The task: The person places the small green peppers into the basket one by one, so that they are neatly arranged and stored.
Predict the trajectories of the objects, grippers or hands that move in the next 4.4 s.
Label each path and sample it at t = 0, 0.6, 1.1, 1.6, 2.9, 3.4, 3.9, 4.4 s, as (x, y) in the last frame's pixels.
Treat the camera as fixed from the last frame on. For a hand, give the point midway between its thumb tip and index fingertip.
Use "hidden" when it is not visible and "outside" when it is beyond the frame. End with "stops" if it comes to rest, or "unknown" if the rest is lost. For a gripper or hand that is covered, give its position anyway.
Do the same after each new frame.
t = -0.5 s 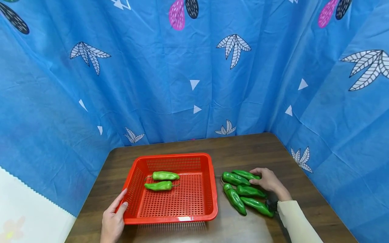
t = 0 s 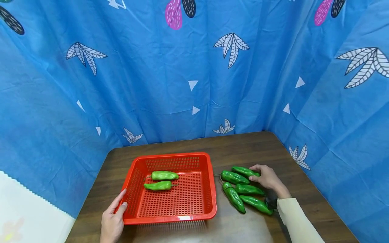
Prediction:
dark green pointed pepper: (246, 172) (247, 167) (246, 159) (236, 150) (198, 143) (179, 148) (166, 157) (156, 164)
right hand: (250, 176) (251, 170) (250, 162) (241, 153) (201, 146) (183, 152) (169, 160) (159, 167)

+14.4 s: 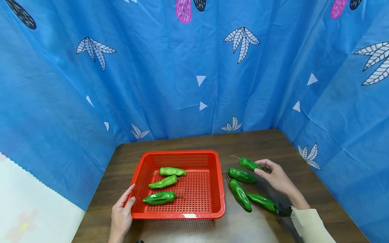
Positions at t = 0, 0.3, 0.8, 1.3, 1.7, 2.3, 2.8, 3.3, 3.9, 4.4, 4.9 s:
dark green long-stemmed pepper: (252, 165) (244, 159) (230, 149) (211, 147) (196, 147) (178, 153) (166, 162) (165, 169) (168, 172) stops
right hand: (256, 168) (247, 161) (232, 150) (211, 149) (196, 149) (178, 154) (165, 163) (163, 170) (165, 172) (166, 174) (166, 177)

